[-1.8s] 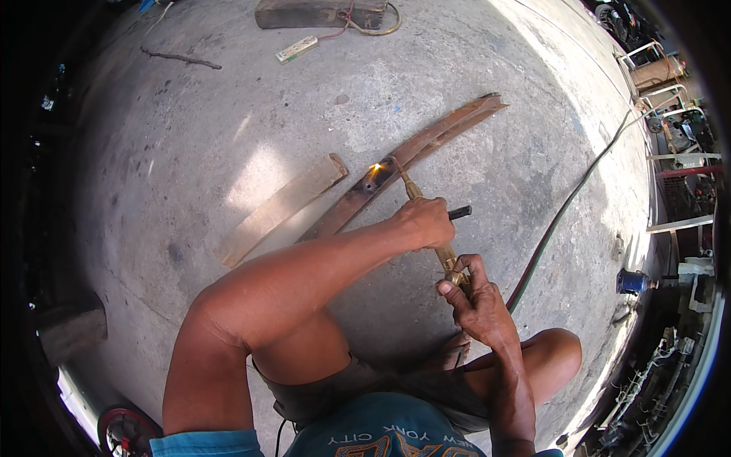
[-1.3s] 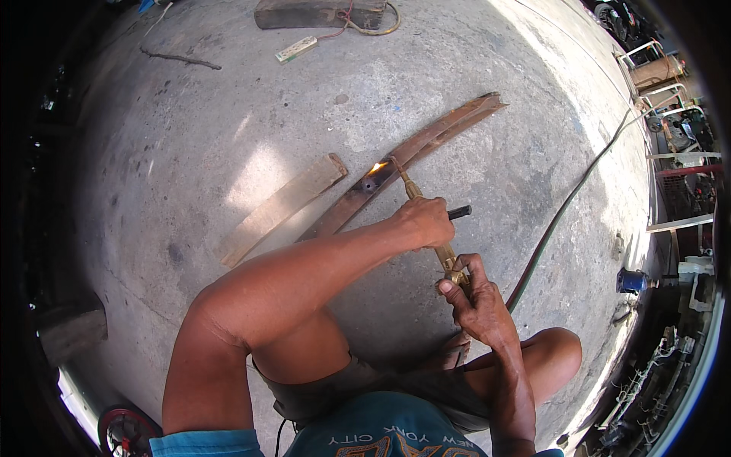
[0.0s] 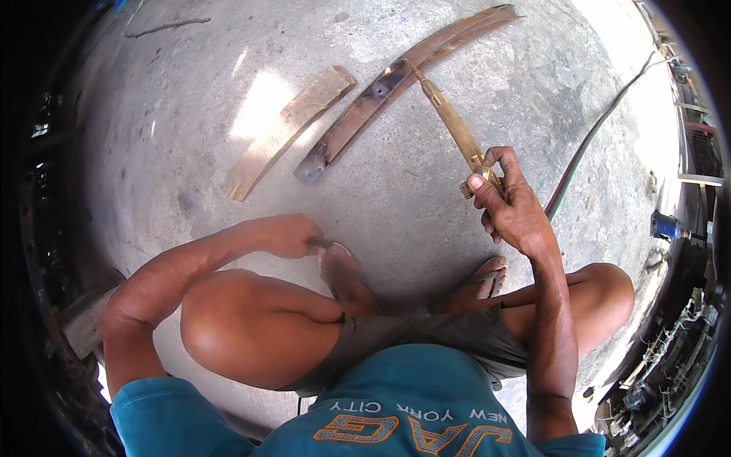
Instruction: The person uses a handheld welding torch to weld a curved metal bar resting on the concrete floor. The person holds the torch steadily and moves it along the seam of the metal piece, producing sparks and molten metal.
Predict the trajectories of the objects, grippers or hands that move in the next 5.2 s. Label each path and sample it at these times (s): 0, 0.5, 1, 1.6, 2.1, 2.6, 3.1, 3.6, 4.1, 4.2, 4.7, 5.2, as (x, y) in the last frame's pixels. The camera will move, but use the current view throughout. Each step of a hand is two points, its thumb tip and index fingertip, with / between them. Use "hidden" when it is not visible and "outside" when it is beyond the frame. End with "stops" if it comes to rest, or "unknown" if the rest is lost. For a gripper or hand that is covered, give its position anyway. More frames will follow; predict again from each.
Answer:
brass gas welding torch: (459, 133) (458, 135) (458, 133) (462, 151) (467, 156) stops
small black stick-shaped lighter: (321, 243) (342, 259) (360, 208) (471, 124) (473, 131) stops
left hand: (325, 251)/(308, 248) (345, 258)/(341, 254) (384, 212)/(360, 220) (477, 134)/(459, 125) (476, 141)/(459, 136) (473, 141)/(455, 136) stops

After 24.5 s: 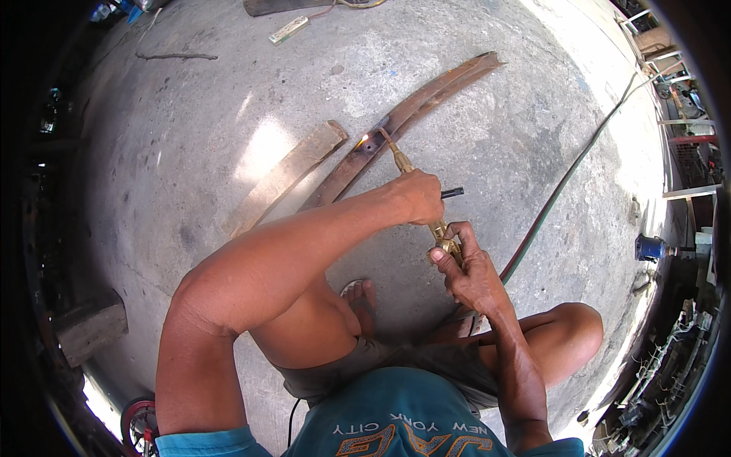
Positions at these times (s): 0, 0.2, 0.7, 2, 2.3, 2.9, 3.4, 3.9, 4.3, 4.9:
brass gas welding torch: (434, 218) (434, 218) (434, 219) (423, 169) (435, 196) (455, 166) (554, 160) (530, 154) (476, 161) (443, 208)
small black stick-shaped lighter: (451, 193) (452, 193) (451, 193) (476, 203) (502, 218) (561, 257) (622, 308) (507, 281) (418, 260) (333, 238)
left hand: (438, 208)/(420, 204) (439, 207)/(420, 204) (439, 207)/(421, 203) (450, 215)/(443, 190) (557, 298)/(583, 256) (588, 359)/(614, 318) (578, 286)/(575, 251) (347, 316)/(337, 330) (340, 366)/(342, 379) (359, 248)/(348, 262)
right hand: (435, 253)/(447, 240) (435, 253)/(447, 240) (436, 251)/(446, 241) (446, 249)/(455, 235) (447, 246)/(465, 233) (497, 203)/(510, 195) (569, 206)/(560, 198) (542, 212)/(525, 185) (498, 220)/(485, 190) (469, 265)/(470, 235)

